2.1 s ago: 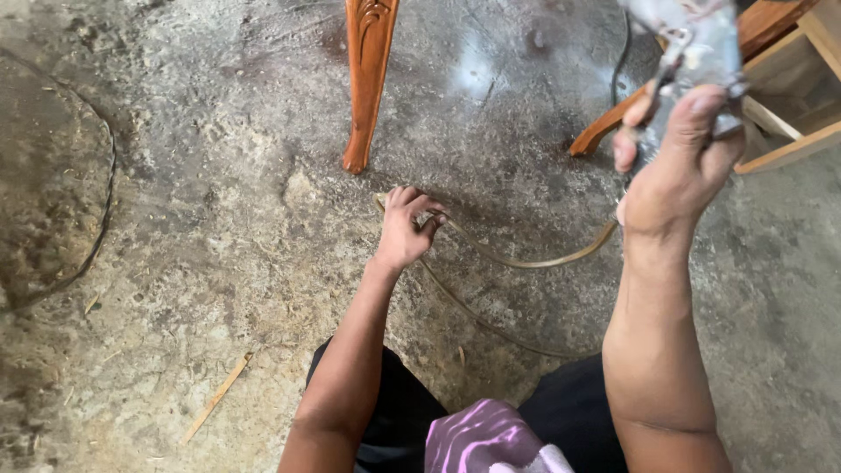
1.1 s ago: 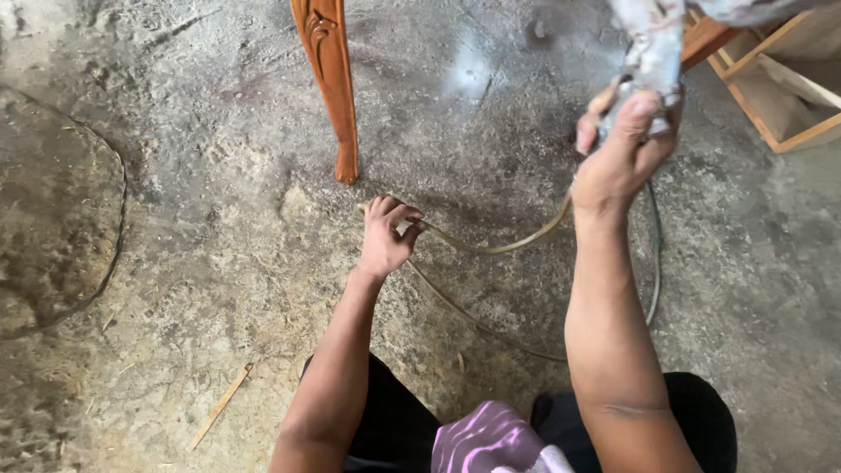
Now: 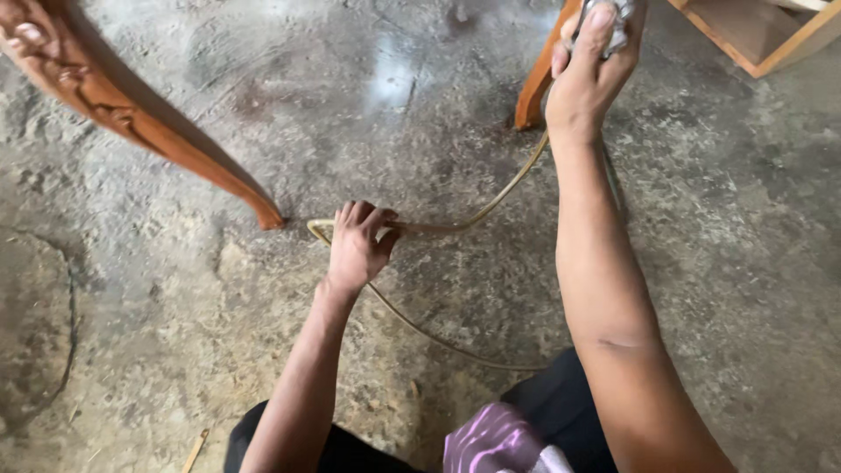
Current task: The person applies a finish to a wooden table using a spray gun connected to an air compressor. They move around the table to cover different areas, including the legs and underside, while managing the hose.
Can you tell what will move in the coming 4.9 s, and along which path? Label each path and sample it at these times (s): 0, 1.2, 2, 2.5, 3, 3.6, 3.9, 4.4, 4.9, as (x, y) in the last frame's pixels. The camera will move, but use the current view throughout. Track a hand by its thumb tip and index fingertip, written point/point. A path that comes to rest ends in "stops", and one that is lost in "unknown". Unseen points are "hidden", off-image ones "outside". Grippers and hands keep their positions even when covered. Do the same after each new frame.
metal spray gun with plastic bottle cup: (607, 18) outside outside outside outside outside (589, 2) outside (452, 59)
yellowish air hose: (427, 229) (596, 224) (526, 217) (532, 219) (528, 217) (530, 217) (490, 234) (490, 234) (449, 246)
left hand: (399, 232)/(393, 216) (570, 210)/(558, 201) (501, 193)/(497, 184) (505, 199)/(503, 187) (508, 198)/(499, 190) (498, 197)/(495, 189) (459, 202)/(463, 198) (461, 207)/(465, 197) (425, 217)/(429, 211)
right hand: (608, 19)/outside outside/(794, 13) (739, 40)/(705, 48) (768, 20)/(730, 42) (732, 35)/(693, 49) outside (619, 53)/(602, 64) (640, 38)/(618, 57) (485, 107)/(473, 103)

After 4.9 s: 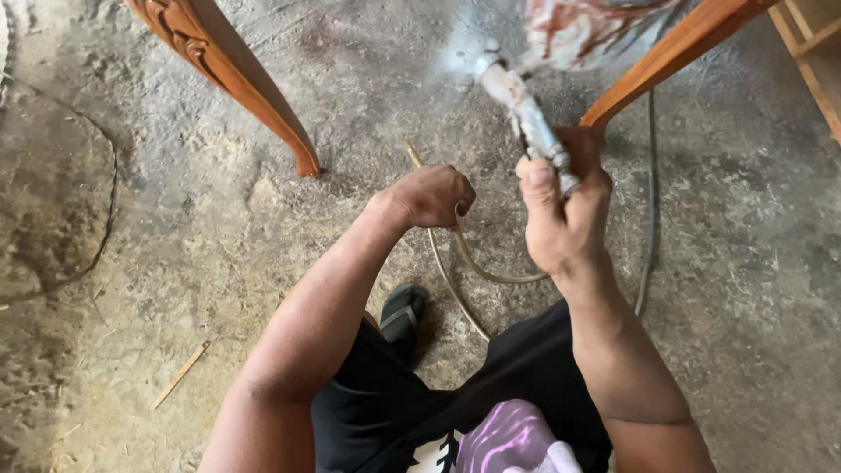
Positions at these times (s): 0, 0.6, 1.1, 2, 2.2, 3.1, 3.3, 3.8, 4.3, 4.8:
metal spray gun with plastic bottle cup: (526, 105) (596, 98) (510, 111) outside (569, 14) (415, 76) (303, 75) (769, 53) (496, 65) (840, 120)
yellowish air hose: (468, 258) (475, 256) (468, 257) (502, 251) (483, 258) (432, 252) (421, 258) (461, 244) (458, 231) (508, 246)
left hand: (453, 223)/(459, 218) (459, 220)/(467, 216) (457, 220)/(464, 219) (479, 231)/(480, 224) (467, 219)/(462, 221) (433, 197)/(429, 206) (446, 192)/(449, 186) (439, 198)/(437, 205) (437, 205)/(434, 208) (484, 209)/(486, 202)
right hand: (543, 168)/(534, 149) (593, 171)/(584, 156) (522, 188)/(520, 158) (525, 15)/(537, 45) (569, 83)/(560, 83) (427, 162)/(425, 136) (357, 169)/(366, 137) (729, 134)/(712, 93) (518, 142)/(510, 118) (800, 162)/(798, 156)

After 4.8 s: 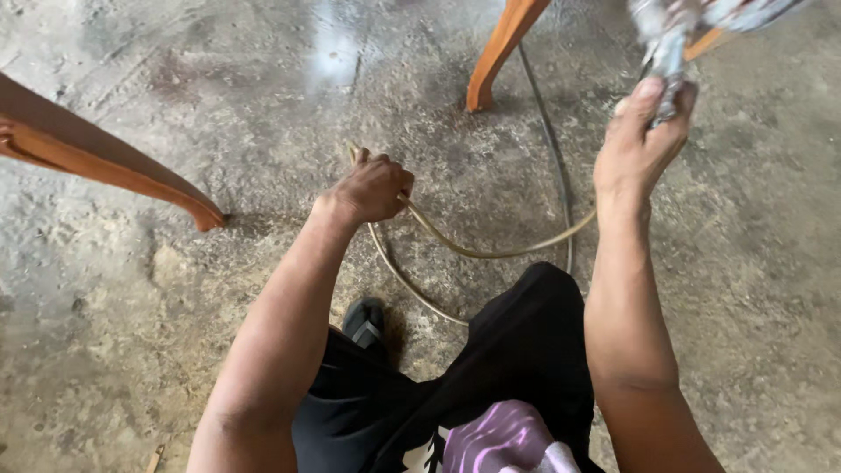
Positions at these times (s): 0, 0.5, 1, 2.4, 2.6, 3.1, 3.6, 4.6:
metal spray gun with plastic bottle cup: (670, 39) (602, 35) (489, 43) (526, 88) (559, 74) (519, 115) (624, 52) (646, 2)
yellowish air hose: (438, 234) (463, 217) (448, 217) (442, 237) (449, 233) (449, 247) (464, 229) (457, 216)
left hand: (402, 206)/(402, 199) (435, 193)/(432, 191) (418, 196)/(420, 190) (428, 202)/(432, 200) (428, 196)/(437, 196) (441, 210)/(445, 211) (445, 211)/(441, 196) (433, 205)/(431, 182)
right hand: (651, 85)/(649, 79) (582, 32)/(604, 35) (474, 41)/(521, 36) (512, 109)/(527, 117) (545, 93)/(557, 98) (507, 138)/(517, 145) (614, 77)/(614, 85) (640, 43)/(630, 16)

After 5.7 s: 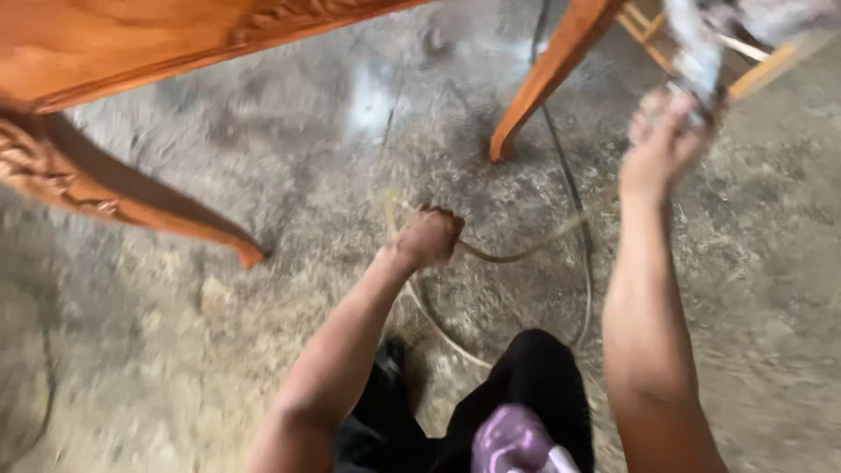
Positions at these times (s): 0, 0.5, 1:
metal spray gun with plastic bottle cup: (700, 55) outside hidden
yellowish air hose: (486, 256) outside outside
left hand: (443, 236)/(446, 243) (300, 422)/(301, 407) outside
right hand: (694, 84)/(672, 88) outside unknown

